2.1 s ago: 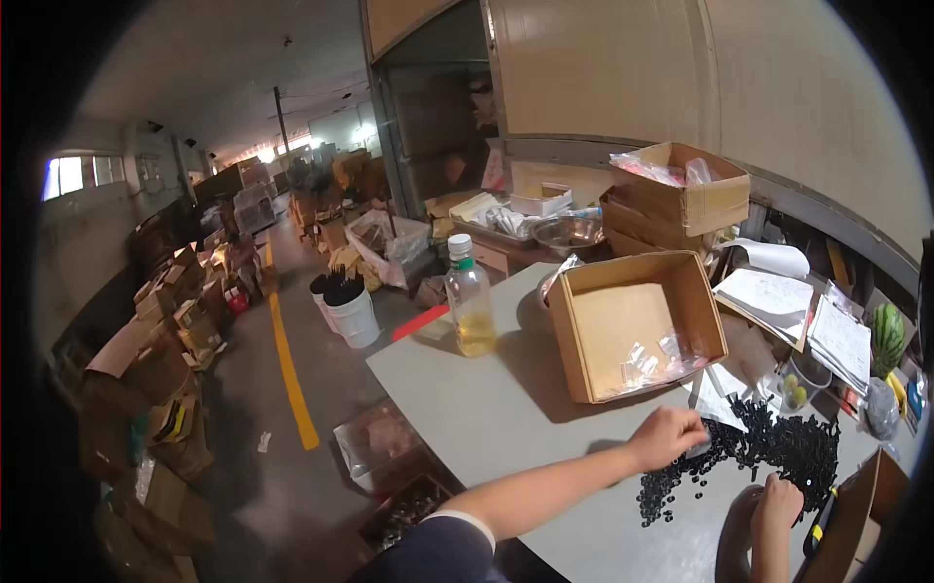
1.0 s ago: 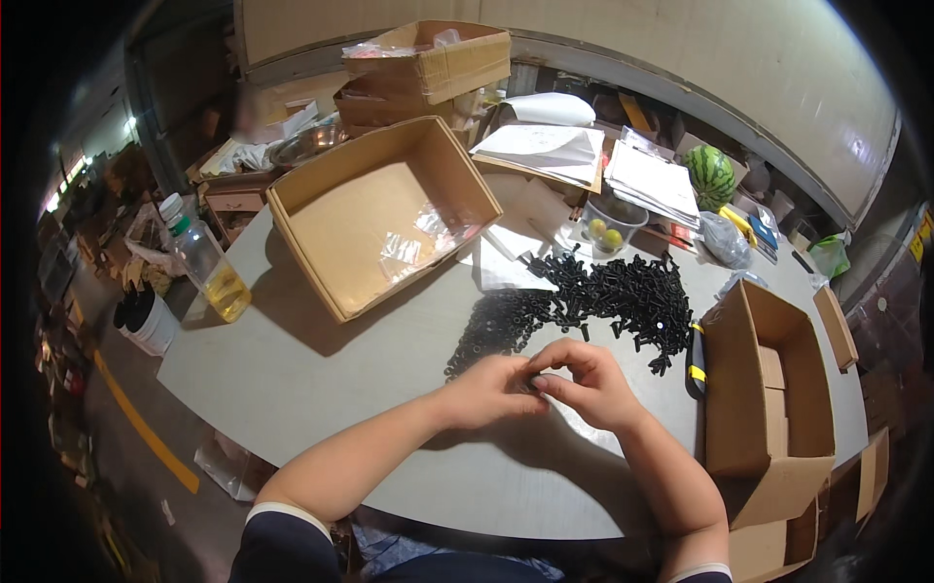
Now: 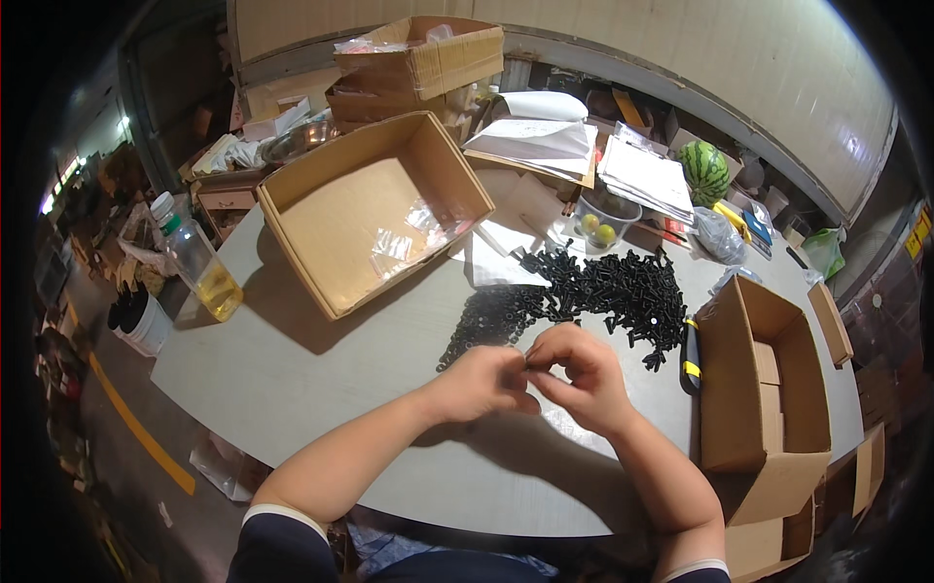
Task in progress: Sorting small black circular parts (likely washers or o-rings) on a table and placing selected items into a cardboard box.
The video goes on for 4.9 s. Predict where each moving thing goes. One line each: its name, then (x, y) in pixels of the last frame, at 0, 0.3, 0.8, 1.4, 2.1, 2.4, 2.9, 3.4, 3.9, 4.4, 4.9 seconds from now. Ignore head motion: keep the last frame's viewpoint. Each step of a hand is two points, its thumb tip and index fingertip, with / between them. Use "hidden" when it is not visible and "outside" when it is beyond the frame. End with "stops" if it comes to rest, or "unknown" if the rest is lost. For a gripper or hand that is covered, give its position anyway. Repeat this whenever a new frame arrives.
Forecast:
small clear zip bag: (521, 379) (518, 379) (525, 366) (401, 399) hidden hidden hidden hidden hidden hidden hidden
small clear zip bag: hidden hidden hidden hidden hidden hidden (405, 242) (478, 329) (502, 358) (511, 373) (521, 377)
few black screws: hidden hidden hidden hidden hidden hidden hidden hidden (522, 389) (541, 349) hidden
left hand: (534, 409)/(517, 392) (536, 402)/(535, 385) (521, 359)/(520, 356) (386, 388)/(392, 387) (380, 263)/(381, 258) (401, 242)/(401, 243) (401, 230)/(394, 229) (473, 309)/(478, 307) (506, 349)/(503, 356) (516, 379)/(509, 378) (532, 407)/(530, 381)
right hand: (532, 373)/(534, 363) (523, 399)/(519, 386) (532, 367)/(537, 351) (594, 331)/(591, 313) (610, 331)/(608, 329) (601, 333)/(599, 335) (594, 332)/(594, 335) (593, 338)/(593, 340) (530, 399)/(510, 350) (543, 365)/(534, 346) (513, 379)/(511, 360)

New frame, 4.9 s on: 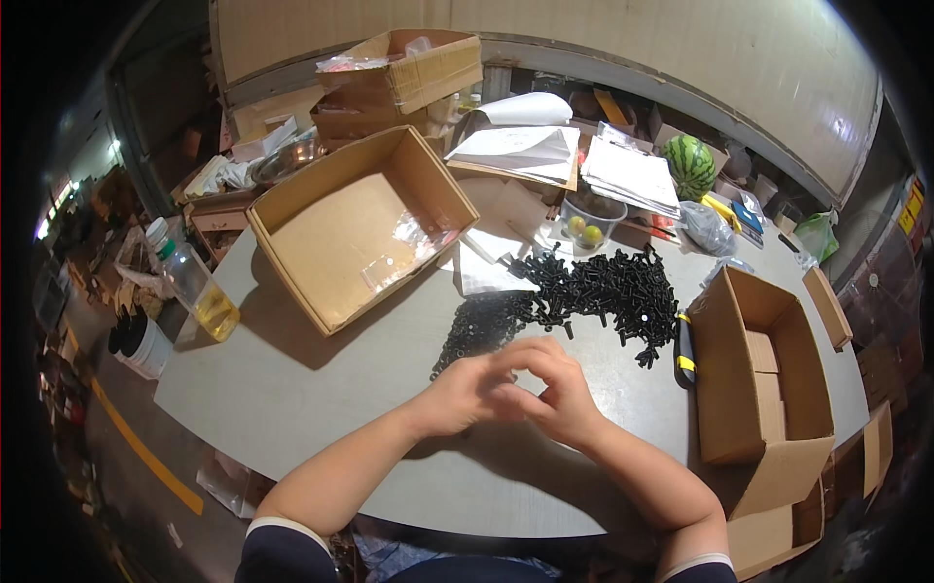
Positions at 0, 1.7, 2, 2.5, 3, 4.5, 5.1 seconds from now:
small clear zip bag: (511, 382) (505, 374) (509, 379) (496, 395) (493, 416) hidden hidden
left hand: (524, 411)/(521, 386) (501, 365)/(500, 365) (503, 365)/(500, 366) (488, 378)/(486, 380) (480, 404)/(478, 401) (372, 261)/(371, 260) (432, 283)/(426, 285)
right hand: (503, 384)/(500, 366) (521, 372)/(522, 361) (520, 374)/(523, 365) (511, 387)/(512, 379) (503, 410)/(503, 402) (574, 342)/(574, 343) (563, 339)/(563, 337)

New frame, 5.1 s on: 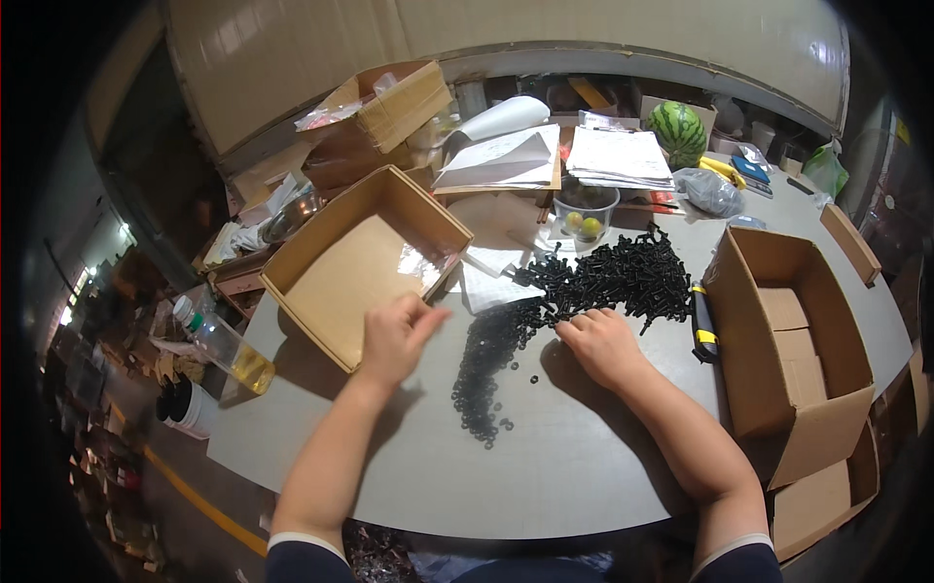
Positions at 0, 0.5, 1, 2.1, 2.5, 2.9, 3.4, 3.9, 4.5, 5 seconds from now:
small clear zip bag: (445, 324) (511, 396) (524, 391) (531, 410) (522, 414) (511, 394) (519, 398) (330, 498) hidden hidden
left hand: (433, 311)/(429, 314) (514, 402)/(502, 398) (538, 407)/(528, 403) (535, 428)/(522, 419) (542, 442)/(534, 416) (542, 413)/(534, 384) (513, 389)/(509, 385) (318, 471)/(319, 475) (393, 311)/(396, 305) (400, 274)/(398, 276)
right hand: (574, 338)/(573, 336) (583, 360)/(579, 347) (537, 380)/(525, 364) (541, 394)/(536, 388) (525, 428)/(509, 408) (528, 406)/(522, 396) (529, 392)/(531, 378) (618, 337)/(611, 325) (622, 361)/(614, 359) (609, 372)/(607, 373)

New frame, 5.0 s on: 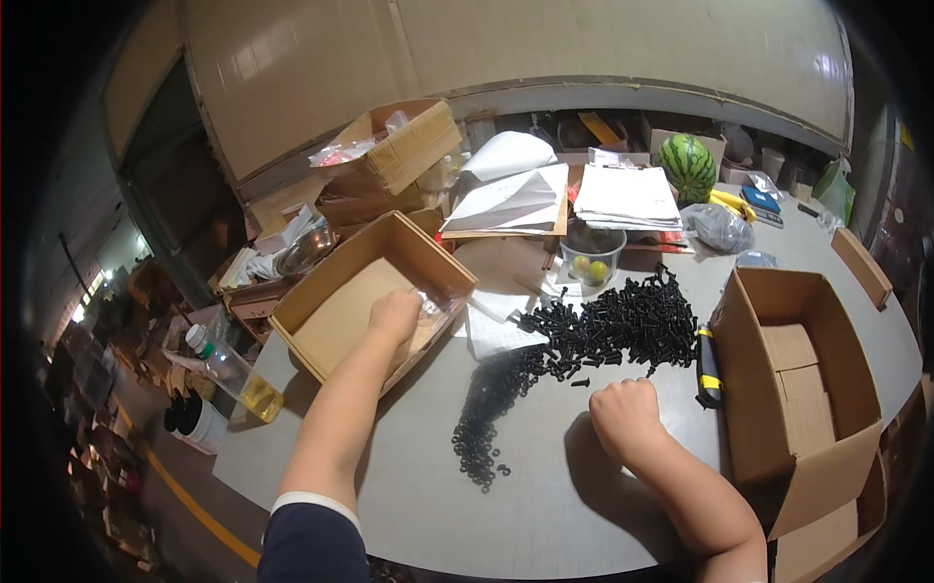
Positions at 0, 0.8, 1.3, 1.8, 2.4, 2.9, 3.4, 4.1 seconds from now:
small clear zip bag: (426, 306) (469, 381) (508, 432) (528, 443) (534, 444) (478, 414) (527, 445) (527, 437)
left hand: (412, 314)/(410, 315) (465, 369)/(469, 374) (498, 427)/(494, 427) (525, 448)/(524, 447) (537, 465)/(543, 450) (494, 407)/(482, 409) (536, 463)/(525, 450) (520, 431)/(519, 426)
right hand: (612, 418)/(610, 419) (611, 411)/(610, 410) (562, 423)/(545, 403) (550, 418)/(541, 402) (534, 446)/(519, 433) (519, 473)/(505, 464) (530, 445)/(527, 433) (536, 435)/(536, 425)

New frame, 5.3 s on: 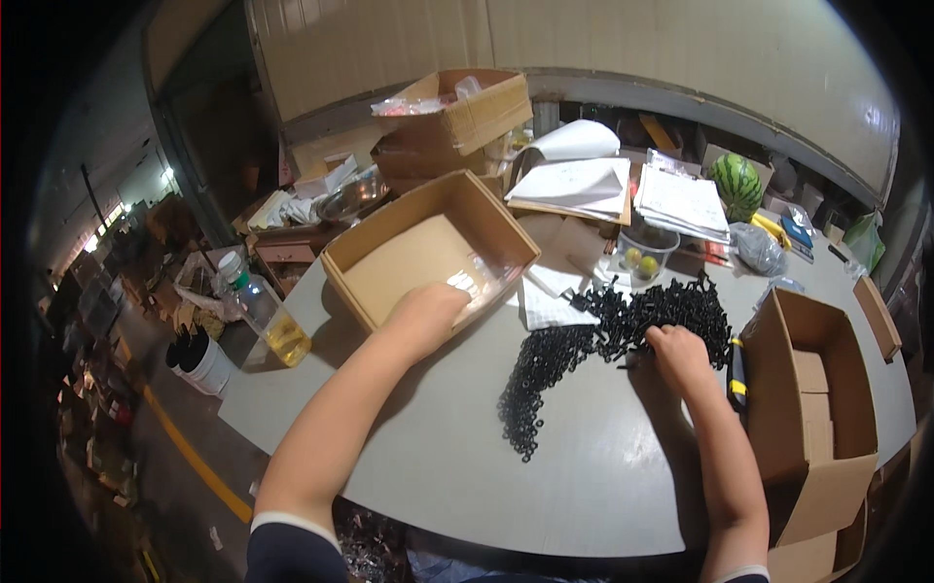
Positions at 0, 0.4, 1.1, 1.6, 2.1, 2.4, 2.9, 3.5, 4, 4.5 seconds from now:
small clear zip bag: hidden (478, 272) (507, 333) (546, 373) (546, 378) (571, 399) (569, 409) (567, 416) (545, 388) (526, 372)
left hand: (455, 312)/(459, 306) (467, 296)/(465, 293) (502, 332)/(507, 322) (547, 362)/(539, 362) (553, 376)/(544, 375) (561, 404)/(567, 400) (572, 421)/(570, 419) (576, 440)/(585, 421) (556, 390)/(533, 387) (542, 383)/(517, 379)
right hand: (658, 345)/(656, 344) (666, 355)/(665, 355) (661, 354)/(657, 354) (677, 348)/(676, 348) (654, 363)/(647, 345) (596, 394)/(588, 372) (590, 396)/(581, 389) (582, 415)/(570, 406) (566, 419)/(550, 382) (567, 427)/(554, 415)

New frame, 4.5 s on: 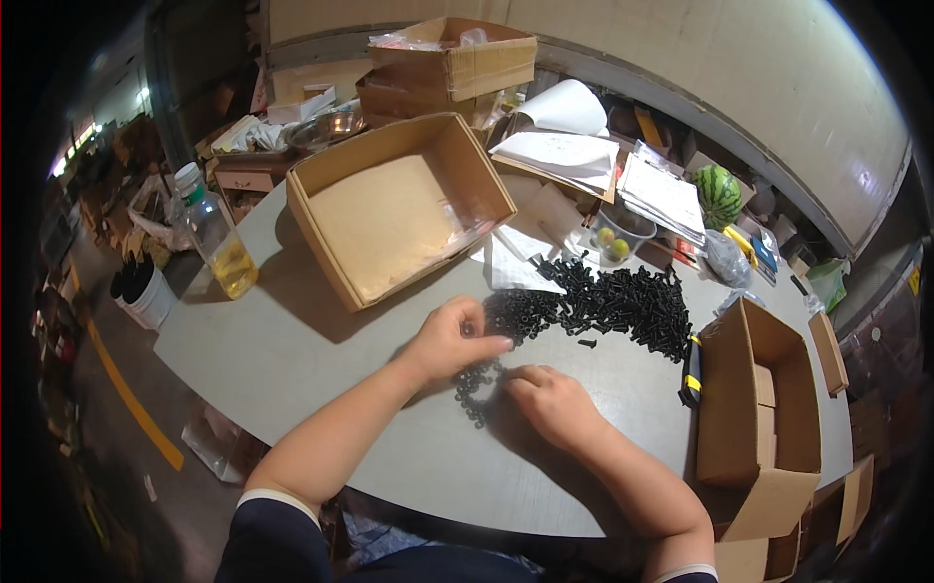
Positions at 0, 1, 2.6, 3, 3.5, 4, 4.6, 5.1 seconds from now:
small clear zip bag: (485, 334) (523, 384) hidden hidden hidden hidden hidden hidden
small clear zip bag: hidden hidden hidden hidden hidden hidden (423, 231) (468, 329)
left hand: (501, 348)/(475, 340) (538, 413)/(540, 383) (397, 262)/(402, 250) (407, 244)/(416, 241) (358, 277)/(359, 265) (357, 264)/(364, 258) (409, 240)/(421, 228) (473, 316)/(470, 311)
right hand: (521, 398)/(509, 383) (526, 394)/(522, 382) (623, 338)/(621, 332) (618, 338)/(613, 332) (618, 339)/(613, 332) (615, 338)/(612, 331) (621, 336)/(616, 331) (637, 342)/(628, 332)

